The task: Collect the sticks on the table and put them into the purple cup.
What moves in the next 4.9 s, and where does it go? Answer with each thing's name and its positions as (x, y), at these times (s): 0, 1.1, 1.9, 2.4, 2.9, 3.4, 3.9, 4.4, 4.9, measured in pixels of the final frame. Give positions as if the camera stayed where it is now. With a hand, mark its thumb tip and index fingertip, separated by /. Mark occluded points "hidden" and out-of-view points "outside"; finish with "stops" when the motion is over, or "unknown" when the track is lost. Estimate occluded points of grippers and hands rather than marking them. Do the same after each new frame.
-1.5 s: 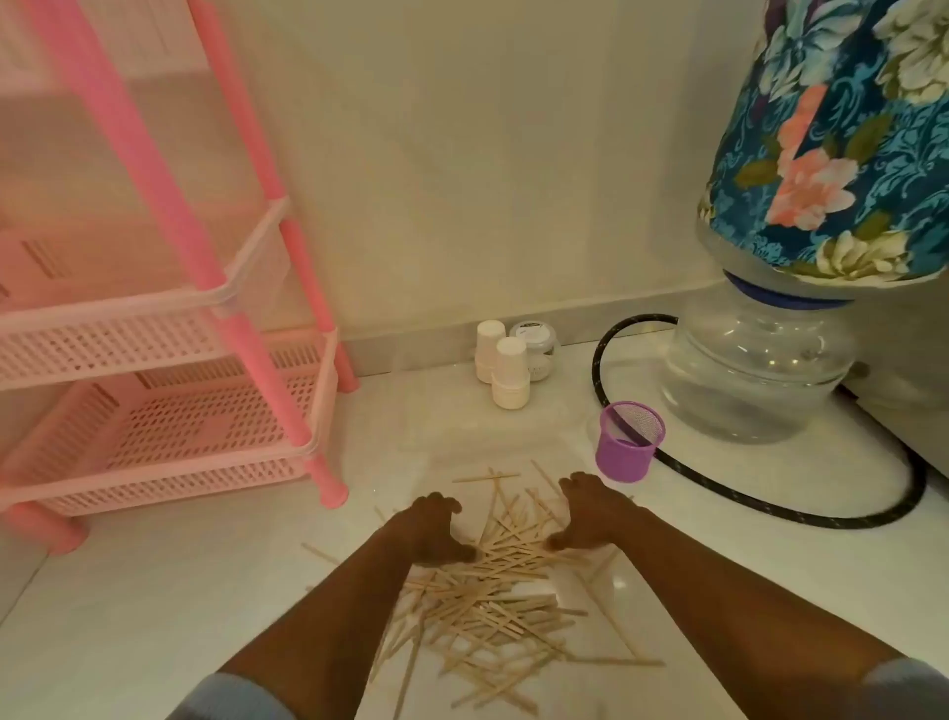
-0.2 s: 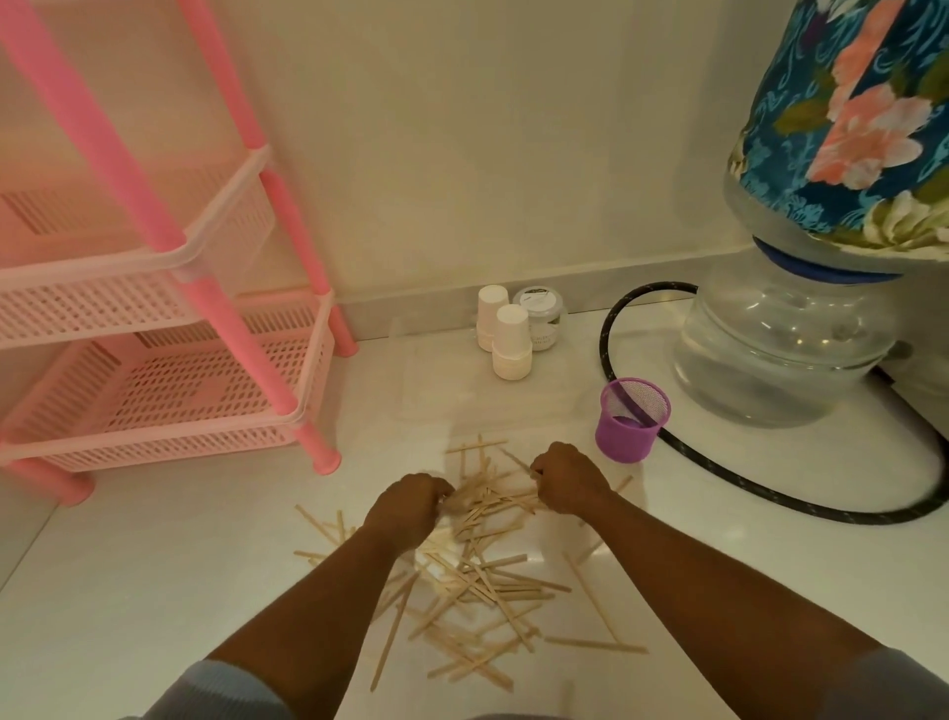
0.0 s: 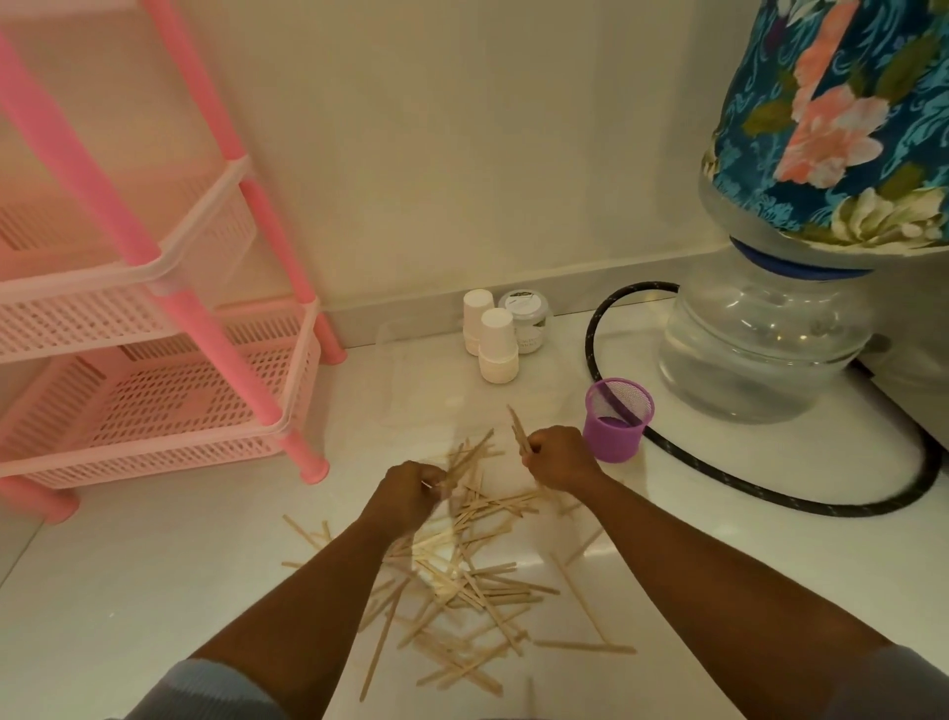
bunch of wooden sticks: (466, 460) (603, 323) (615, 389) (620, 398) (625, 407) stops
bunch of wooden sticks: (520, 435) (636, 339) (630, 391) (632, 401) (634, 411) stops
bunch of wooden sticks: hidden hidden hidden hidden hidden (546, 516) (541, 511) (538, 511) (552, 493)
left hand: (438, 488)/(448, 492) (620, 344)/(625, 342) (616, 393)/(626, 380) (577, 380)/(585, 371) (526, 470)/(463, 441) (528, 535)/(516, 473) (525, 546)/(509, 489) (510, 521)/(511, 500) (494, 510)/(504, 497)
right hand: (527, 453)/(524, 462) (625, 336)/(627, 350) (613, 388)/(622, 393) (596, 382)/(591, 376) (573, 521)/(546, 467) (590, 527)/(568, 523) (557, 523)/(542, 482) (564, 506)/(551, 496) (587, 495)/(578, 489)

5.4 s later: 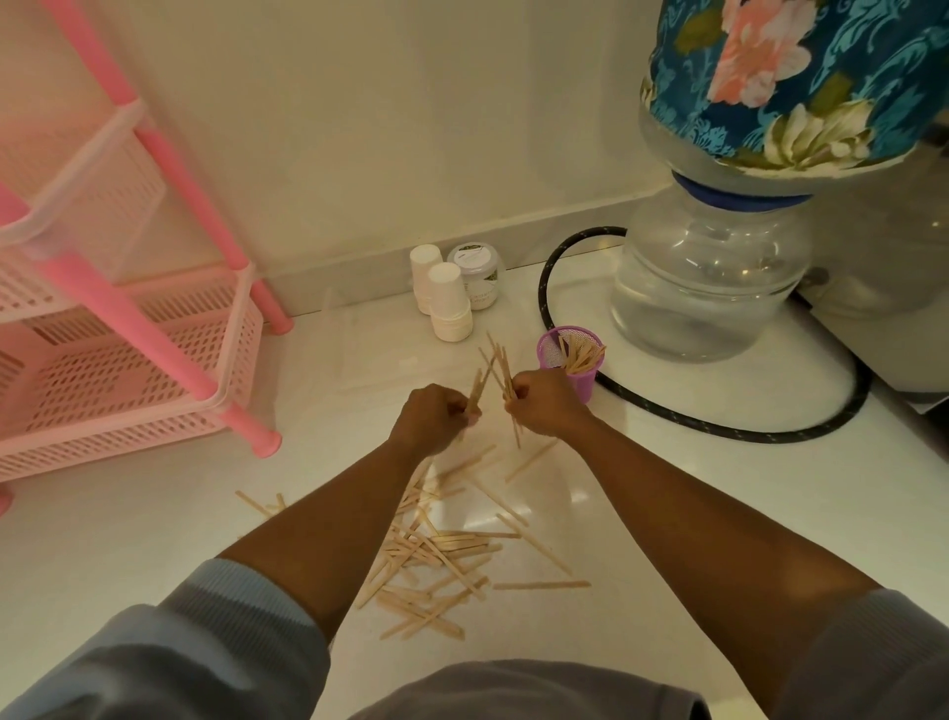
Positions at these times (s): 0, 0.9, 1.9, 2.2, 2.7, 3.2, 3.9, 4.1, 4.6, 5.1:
bunch of wooden sticks: (477, 392) (558, 302) hidden hidden hidden hidden hidden hidden hidden hidden
bunch of wooden sticks: (506, 383) (582, 303) hidden hidden hidden hidden hidden hidden hidden hidden
bunch of wooden sticks: hidden hidden hidden hidden hidden (446, 489) (456, 477) (460, 477) (486, 439) (512, 370)
left hand: (474, 414)/(475, 414) (561, 319)/(563, 310) (491, 423)/(475, 378) (470, 480)/(447, 403) (440, 464)/(448, 447) (435, 467)/(432, 449) (440, 478)/(440, 462) (439, 467)/(442, 459) (432, 445)/(442, 450) (480, 378)/(484, 368)
right hand: (511, 401)/(511, 405) (555, 314)/(567, 313) (507, 400)/(495, 390) (538, 471)/(524, 440) (506, 483)/(508, 480) (455, 527)/(459, 476) (486, 483)/(477, 474) (499, 476)/(486, 473) (512, 455)/(508, 451) (504, 393)/(506, 388)

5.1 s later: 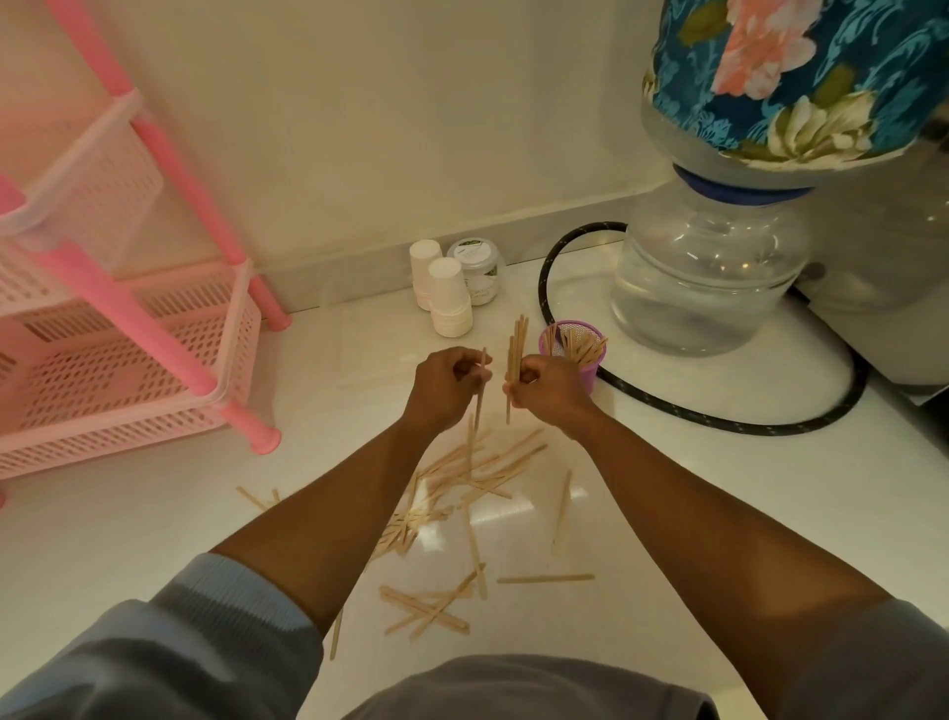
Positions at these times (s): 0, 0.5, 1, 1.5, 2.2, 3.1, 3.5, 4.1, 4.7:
bunch of wooden sticks: (515, 364) (560, 292) (566, 346) hidden hidden hidden hidden hidden hidden
bunch of wooden sticks: hidden hidden hidden hidden (456, 468) (437, 474) (421, 474) (417, 443) (459, 364)
bunch of wooden sticks: hidden hidden hidden hidden (485, 466) (472, 467) (465, 467) (474, 452) (499, 366)
left hand: (483, 372)/(486, 362) (540, 297)/(540, 275) (553, 331)/(555, 306) (514, 397)/(495, 374) (443, 498)/(445, 441) (439, 501)/(427, 456) (404, 502)/(404, 472) (412, 463)/(403, 461) (470, 375)/(468, 369)
right hand: (507, 387)/(509, 382) (544, 307)/(546, 312) (565, 340)/(575, 343) (510, 366)/(510, 351) (501, 496)/(493, 450) (493, 458)/(490, 445) (495, 467)/(490, 456) (505, 463)/(501, 451) (498, 370)/(497, 372)

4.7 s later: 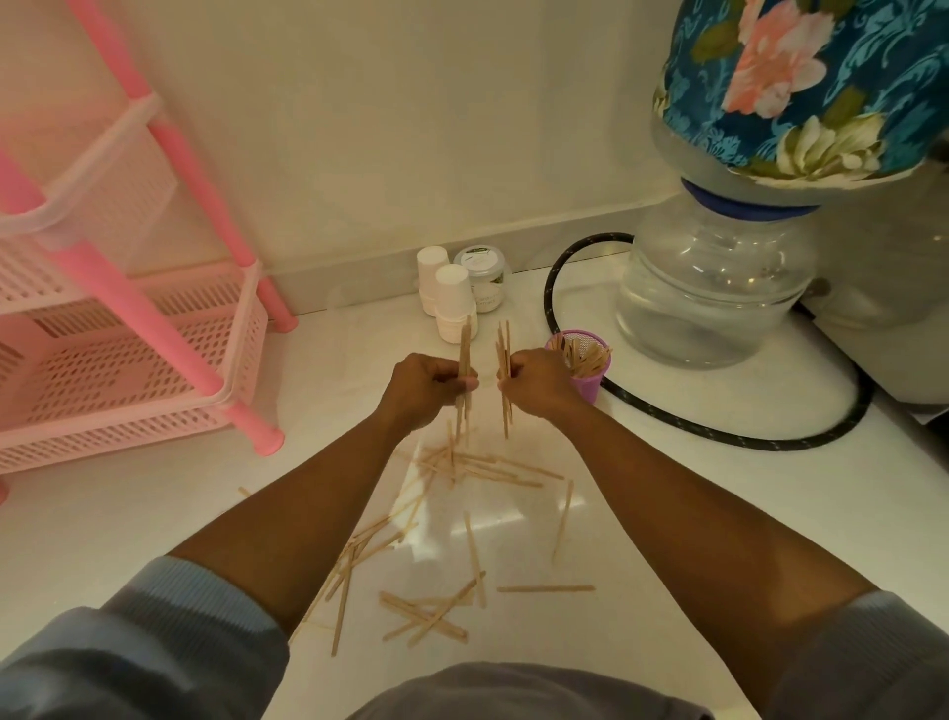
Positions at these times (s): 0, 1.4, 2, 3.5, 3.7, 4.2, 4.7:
bunch of wooden sticks: (464, 371) (560, 349) hidden hidden hidden hidden hidden
bunch of wooden sticks: (504, 374) (582, 357) hidden hidden hidden hidden hidden
bunch of wooden sticks: hidden hidden hidden (341, 532) (348, 530) (366, 518) (354, 525)
left hand: (474, 382)/(473, 376) (559, 342)/(558, 316) (495, 389)/(490, 375) (328, 514)/(251, 512) (358, 526)/(303, 494) (380, 579)/(367, 483) (344, 564)/(338, 530)
right hand: (503, 379)/(502, 380) (592, 336)/(590, 330) (495, 386)/(495, 373) (429, 498)/(430, 492) (416, 490)/(417, 493) (402, 541)/(386, 463) (409, 488)/(394, 486)

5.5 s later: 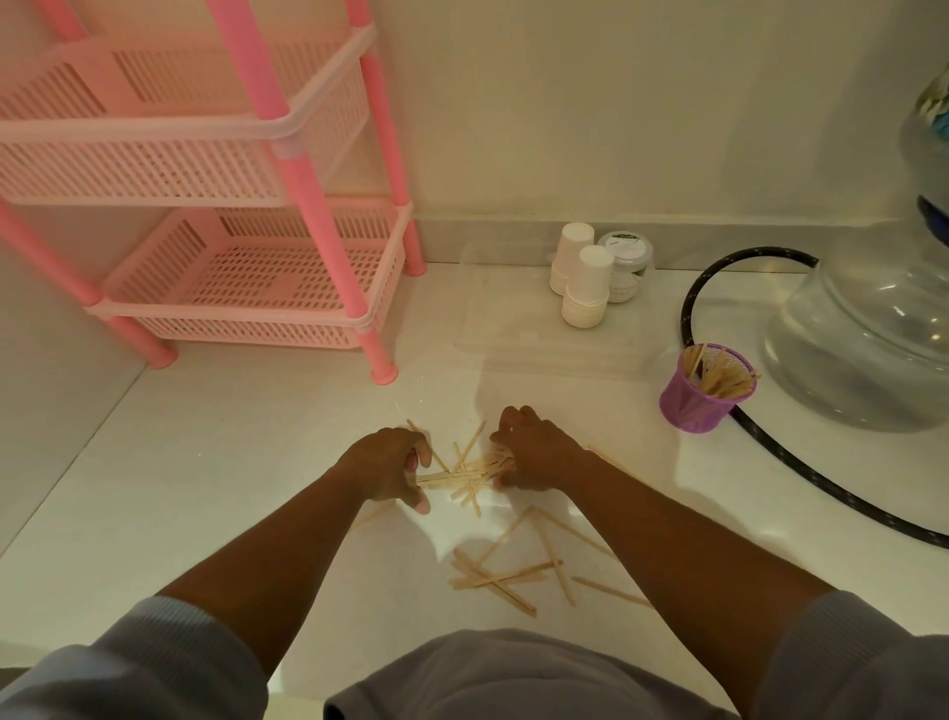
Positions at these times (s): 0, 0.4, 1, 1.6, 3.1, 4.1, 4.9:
bunch of wooden sticks: (442, 478) (434, 479) (470, 419) (542, 365) (708, 370) hidden hidden
bunch of wooden sticks: (485, 468) (476, 470) (520, 420) (588, 366) (732, 367) hidden hidden
left hand: (427, 512)/(426, 471) (416, 500)/(421, 482) (453, 444)/(453, 452) (548, 384)/(547, 379) (705, 369)/(720, 355) (658, 351)/(666, 341) (465, 477)/(453, 426)
right hand: (495, 477)/(498, 444) (507, 458)/(490, 456) (554, 430)/(545, 422) (591, 382)/(585, 379) (728, 359)/(728, 355) (671, 345)/(669, 337) (547, 448)/(535, 441)

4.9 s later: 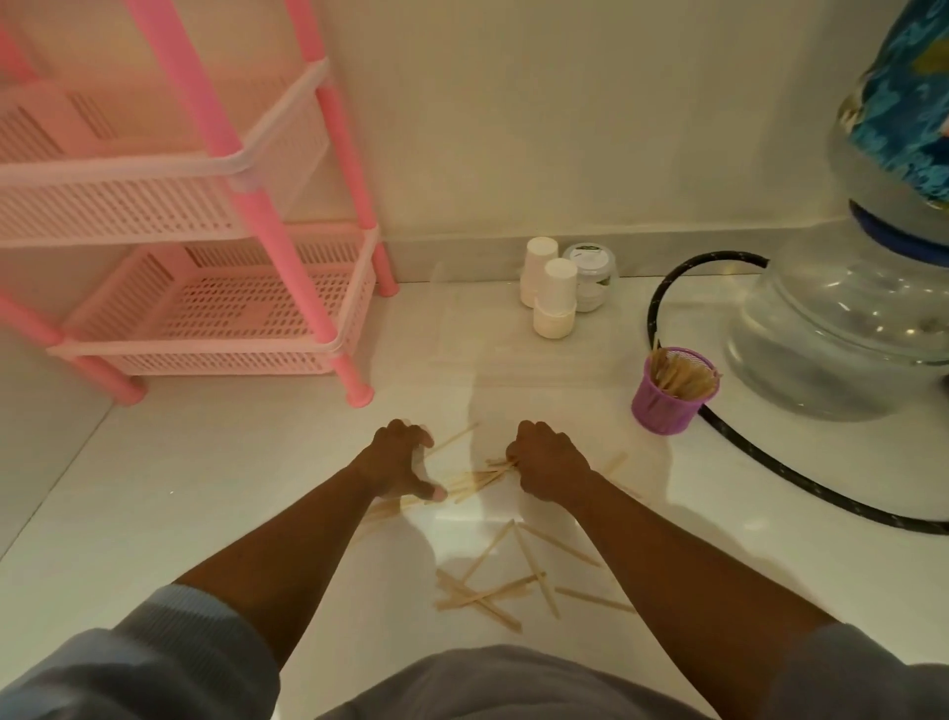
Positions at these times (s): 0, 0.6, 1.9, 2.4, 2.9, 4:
bunch of wooden sticks: (423, 496) (396, 505) (404, 473) (443, 420) (513, 377) (622, 235)
bunch of wooden sticks: (492, 474) (453, 492) (462, 462) (499, 413) (565, 399) (730, 309)
left hand: (444, 496)/(431, 444) (379, 548)/(391, 484) (378, 491)/(388, 496) (445, 434)/(458, 431) (526, 385)/(531, 381) (628, 252)/(635, 238)
right hand: (524, 460)/(512, 454) (471, 509)/(449, 458) (490, 464)/(483, 467) (508, 422)/(501, 427) (563, 409)/(557, 408) (719, 315)/(714, 309)

